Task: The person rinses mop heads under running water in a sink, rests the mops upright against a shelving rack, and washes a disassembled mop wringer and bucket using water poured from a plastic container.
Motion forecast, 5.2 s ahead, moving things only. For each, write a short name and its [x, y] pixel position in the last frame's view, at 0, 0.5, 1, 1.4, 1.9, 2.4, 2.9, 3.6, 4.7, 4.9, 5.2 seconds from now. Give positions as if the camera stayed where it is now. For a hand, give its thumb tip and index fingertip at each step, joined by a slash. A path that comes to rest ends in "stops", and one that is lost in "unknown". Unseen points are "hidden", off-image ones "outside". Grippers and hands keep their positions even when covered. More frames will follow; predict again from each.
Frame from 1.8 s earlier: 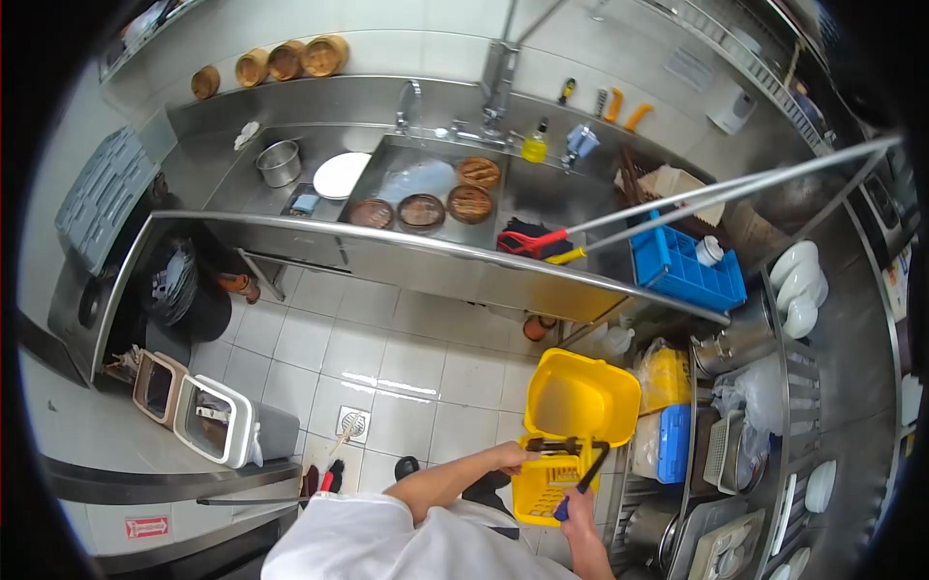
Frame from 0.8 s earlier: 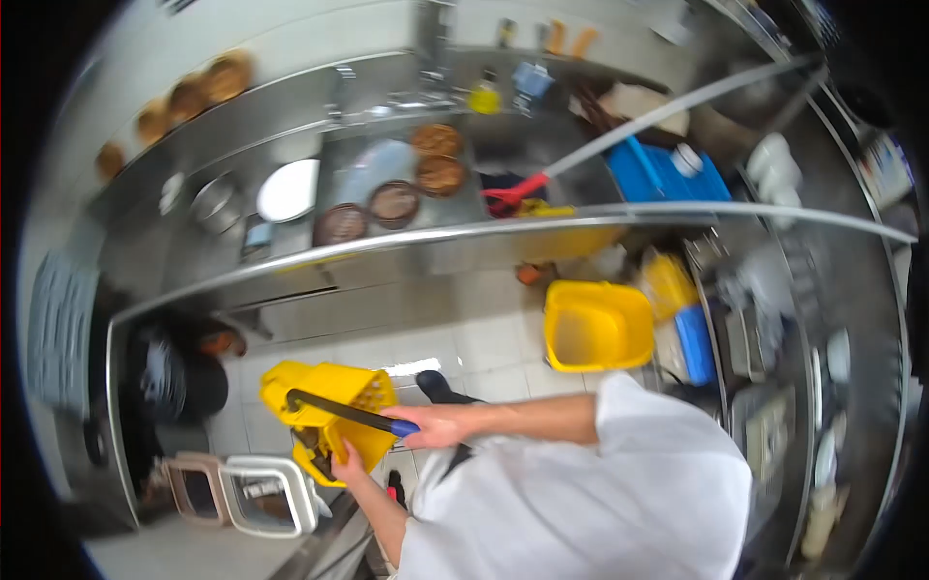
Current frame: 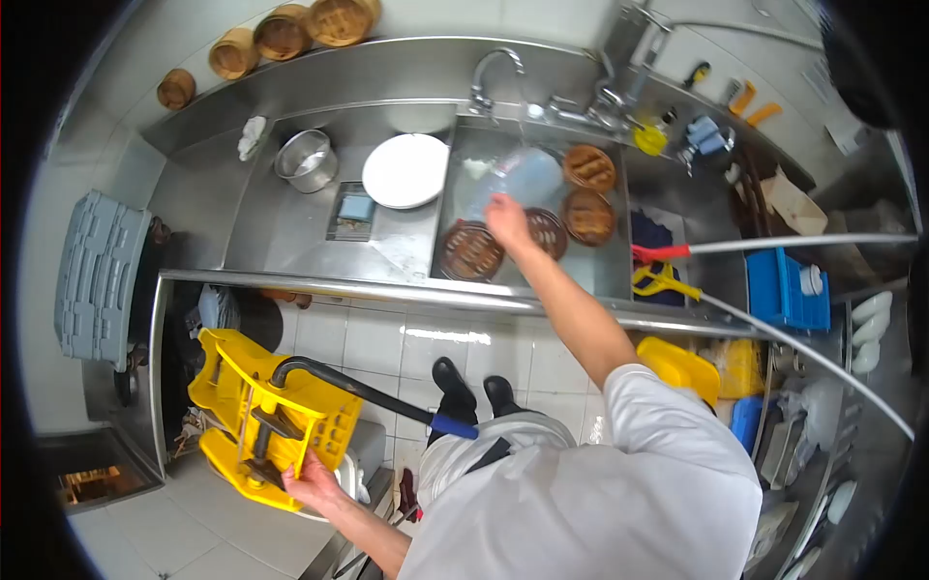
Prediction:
yellow mop wringer: [273, 420] [126, 327] [161, 228] [187, 205] [156, 237] [151, 260] [148, 280] [151, 279] [284, 142] [286, 146] [294, 150]
cut plastic jug with red cap: [520, 183] [520, 183] [520, 183] [503, 180] [502, 180] [502, 180] [502, 180] [502, 180] [536, 178] [551, 167] [548, 160]
white plate: [405, 171] [405, 171] [405, 171] [405, 171] [402, 166] [341, 123] [235, 151] [175, 165] stops
left hand: [289, 466]/[282, 447] [129, 411]/[126, 395] [109, 280]/[111, 277] [138, 236]/[144, 231] [111, 272]/[118, 267] [117, 301]/[122, 294] [113, 319]/[119, 315] [116, 322]/[121, 318] [221, 153]/[233, 151] [223, 151]/[236, 149] [235, 152]/[243, 149]
right hand: [489, 205]/[491, 198] [515, 227]/[515, 230] [512, 206]/[501, 200] [504, 181]/[510, 185] [413, 196]/[415, 201] [375, 105]/[386, 105] [258, 149]/[259, 155] [206, 168]/[206, 168] [540, 199]/[521, 195] [547, 198]/[544, 197] [524, 180]/[535, 185]

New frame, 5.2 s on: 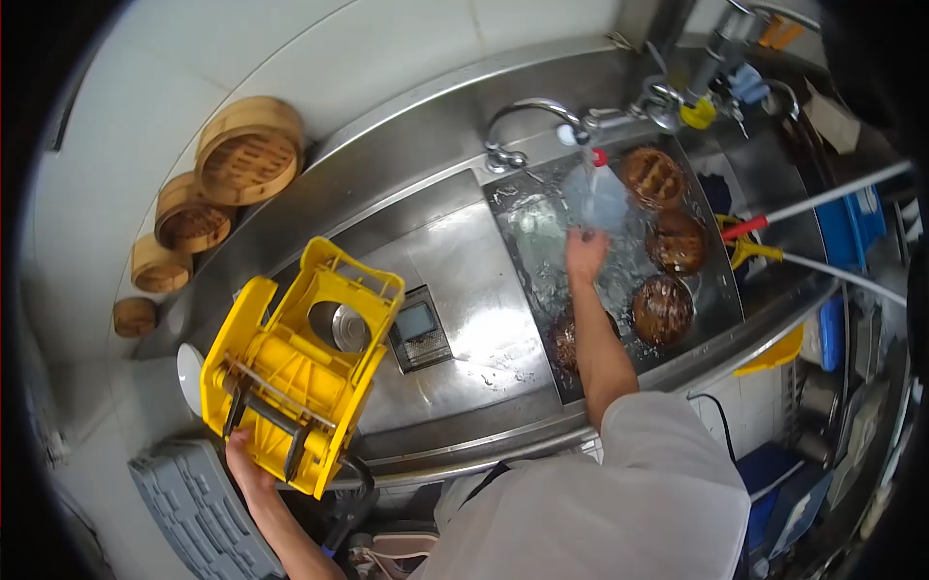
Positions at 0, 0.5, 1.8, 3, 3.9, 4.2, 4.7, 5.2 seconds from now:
yellow mop wringer: [300, 370] [326, 364] [375, 338] [401, 348] [286, 392] [328, 433] [325, 447] [325, 442]
cut plastic jug with red cap: [595, 194] [596, 179] [491, 350] [497, 305] [559, 248] [552, 274] [348, 393] [329, 382]
left hand: [247, 430]/[250, 414] [260, 412]/[263, 389] [324, 337]/[325, 317] [347, 369]/[349, 357] [302, 423]/[299, 392] [333, 458]/[339, 434] [323, 467]/[327, 450] [331, 489]/[330, 467]
right hand: [577, 230]/[589, 226] [602, 213]/[579, 191] [546, 335]/[554, 270] [405, 306]/[406, 291] [604, 249]/[601, 213] [609, 275]/[598, 234] [342, 413]/[320, 323] [313, 391]/[308, 315]

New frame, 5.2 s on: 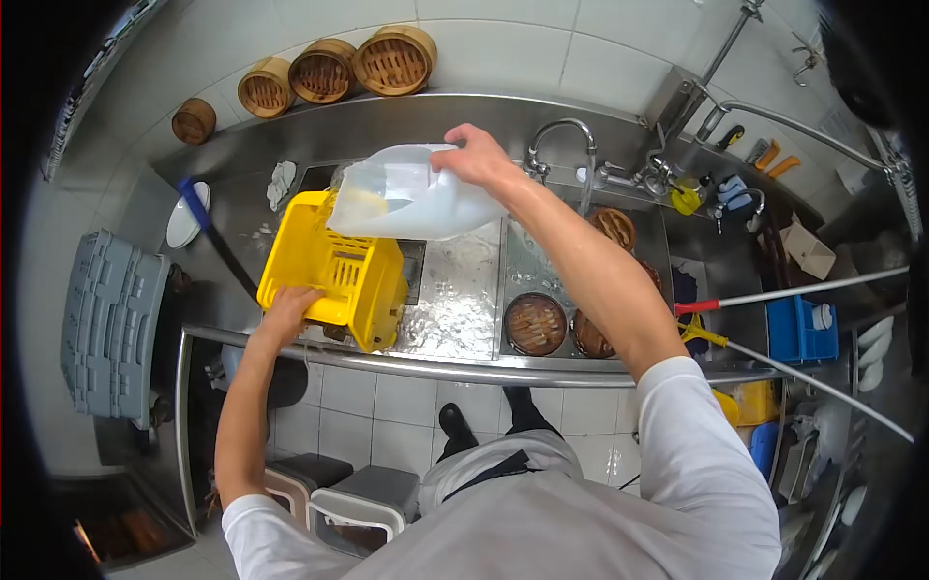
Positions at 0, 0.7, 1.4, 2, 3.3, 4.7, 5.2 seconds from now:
yellow mop wringer: [334, 271] [327, 293] [328, 290] [330, 277] [204, 236] stops
cut plastic jug with red cap: [414, 193] [460, 161] [574, 247] [588, 265] stops
blue sponge: hidden hidden hidden hidden [301, 247] [370, 227] [271, 266]
left hand: [303, 319]/[320, 295] [356, 185]/[351, 206] [345, 185]/[344, 203] [212, 271]/[212, 280] [166, 318]/[183, 317] [378, 237]/[376, 236] [293, 283]/[290, 282]
right hand: [435, 164]/[450, 140] [467, 128]/[455, 111] [592, 222]/[605, 205] [352, 216]/[349, 209] [174, 273]/[170, 256] [505, 499]/[510, 498] [546, 324]/[546, 322]

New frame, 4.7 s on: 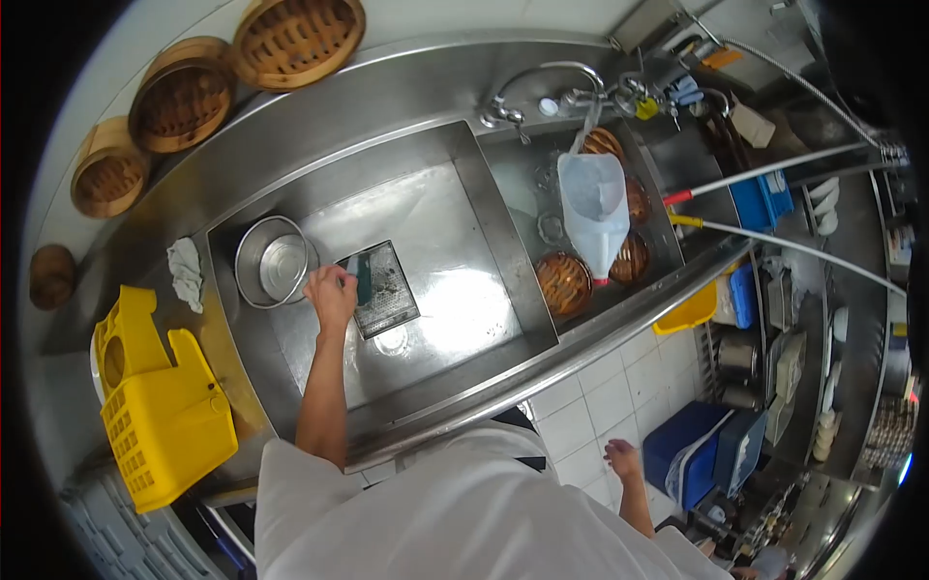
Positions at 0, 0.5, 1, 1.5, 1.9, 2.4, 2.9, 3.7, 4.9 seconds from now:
yellow mop bucket: [687, 310] [687, 310] [687, 310] [687, 310] [687, 310] [687, 310] [684, 299] [670, 446] [505, 426]
blue sponge: [359, 280] [322, 445] outside hidden hidden hidden hidden hidden hidden
left hand: [354, 275]/[350, 275] [330, 417]/[325, 418] outside [566, 374]/[562, 362] [660, 384]/[653, 376] [640, 366]/[636, 364] [657, 319]/[650, 316] [668, 519]/[664, 528] unknown
right hand: [608, 447]/[608, 443] [590, 289]/[585, 285] [584, 292]/[572, 284] [725, 350]/[724, 338] [781, 406]/[777, 406] [703, 363]/[705, 360] [715, 311]/[713, 308] [699, 403]/[689, 396] [494, 372]/[499, 375]

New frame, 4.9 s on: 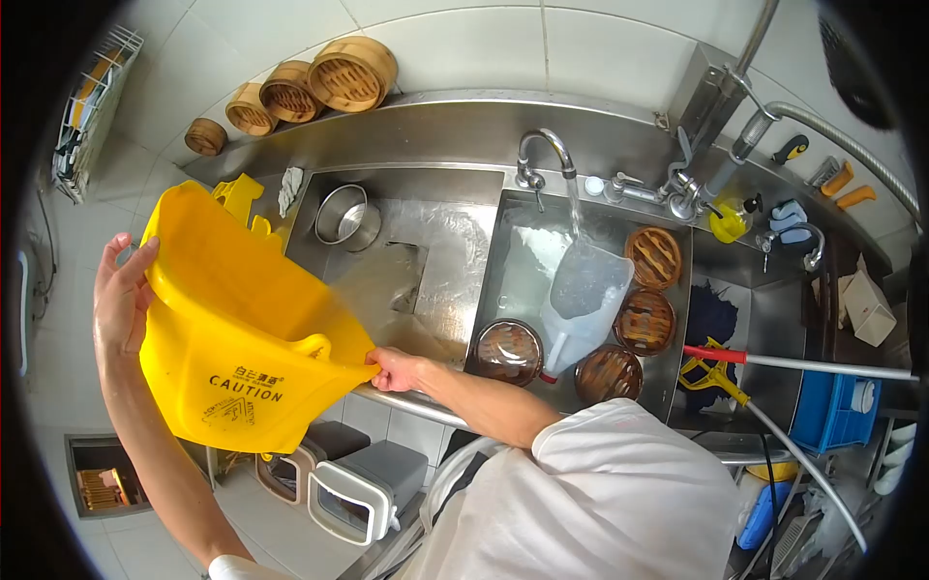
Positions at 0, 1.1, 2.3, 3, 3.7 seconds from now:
yellow mop bucket: [244, 322] [239, 275] [358, 275] [346, 277] [300, 295]
cut plastic jug with red cap: [584, 302] [584, 302] [581, 293] [551, 283] [362, 291]
left hand: [147, 241]/[135, 233] [123, 308]/[121, 290] [247, 329]/[252, 327] [258, 332]/[253, 331] [280, 290]/[289, 294]
right hand: [363, 360]/[364, 364] [403, 339]/[392, 317] [570, 307]/[604, 329] [564, 304]/[581, 290] [319, 305]/[354, 265]

